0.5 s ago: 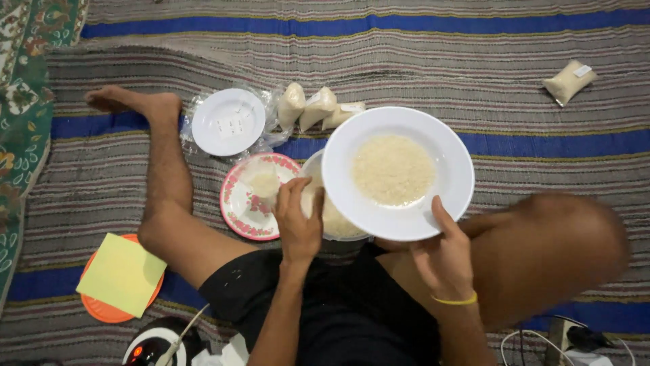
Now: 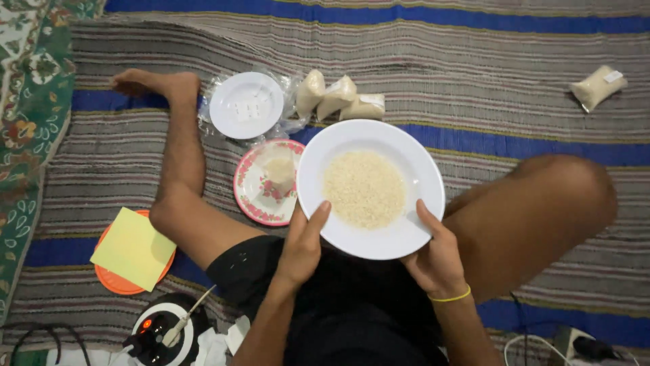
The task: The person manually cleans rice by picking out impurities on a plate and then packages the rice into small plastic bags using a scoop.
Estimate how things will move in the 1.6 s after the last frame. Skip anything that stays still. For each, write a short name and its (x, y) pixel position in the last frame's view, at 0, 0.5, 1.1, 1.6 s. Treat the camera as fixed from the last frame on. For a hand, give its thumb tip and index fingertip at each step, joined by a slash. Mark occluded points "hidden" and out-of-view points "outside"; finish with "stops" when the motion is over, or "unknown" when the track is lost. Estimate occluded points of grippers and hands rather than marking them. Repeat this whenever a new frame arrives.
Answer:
large white plate with rice: (371, 189) (371, 193) (395, 185) (395, 194)
left hand: (326, 209)/(325, 179) (310, 210)/(315, 183) (386, 266)/(378, 231) (389, 261)/(378, 224)
right hand: (422, 208)/(405, 195) (424, 224)/(402, 200) (429, 237)/(422, 203) (433, 247)/(422, 206)

